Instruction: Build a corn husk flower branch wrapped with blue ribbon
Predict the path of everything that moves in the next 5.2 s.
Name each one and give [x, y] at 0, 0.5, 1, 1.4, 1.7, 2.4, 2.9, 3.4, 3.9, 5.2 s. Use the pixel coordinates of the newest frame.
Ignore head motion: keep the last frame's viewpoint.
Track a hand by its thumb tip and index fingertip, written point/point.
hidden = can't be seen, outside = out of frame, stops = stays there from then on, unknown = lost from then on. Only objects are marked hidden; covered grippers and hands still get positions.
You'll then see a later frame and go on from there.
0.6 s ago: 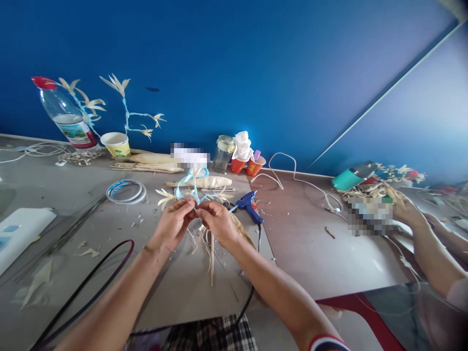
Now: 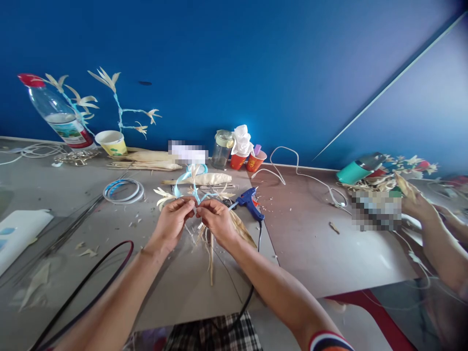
corn husk flower branch with blue ribbon: [192, 190] [192, 191] [192, 191] [193, 190] [195, 189] [192, 190] [192, 191] [192, 191] [193, 190] [176, 188]
left hand: [196, 202]/[196, 204] [196, 202]/[196, 203] [195, 202]/[196, 203] [196, 202]/[197, 201] [198, 202]/[198, 199] [193, 200]/[196, 202] [193, 201]/[196, 202] [193, 201]/[193, 199] [194, 200]/[193, 200] [180, 192]/[177, 193]
right hand: [197, 209]/[198, 209] [197, 209]/[198, 209] [197, 209]/[198, 210] [198, 208]/[199, 208] [200, 205]/[202, 207] [199, 208]/[199, 208] [197, 207]/[200, 210] [196, 208]/[199, 211] [195, 207]/[199, 210] [206, 219]/[201, 221]

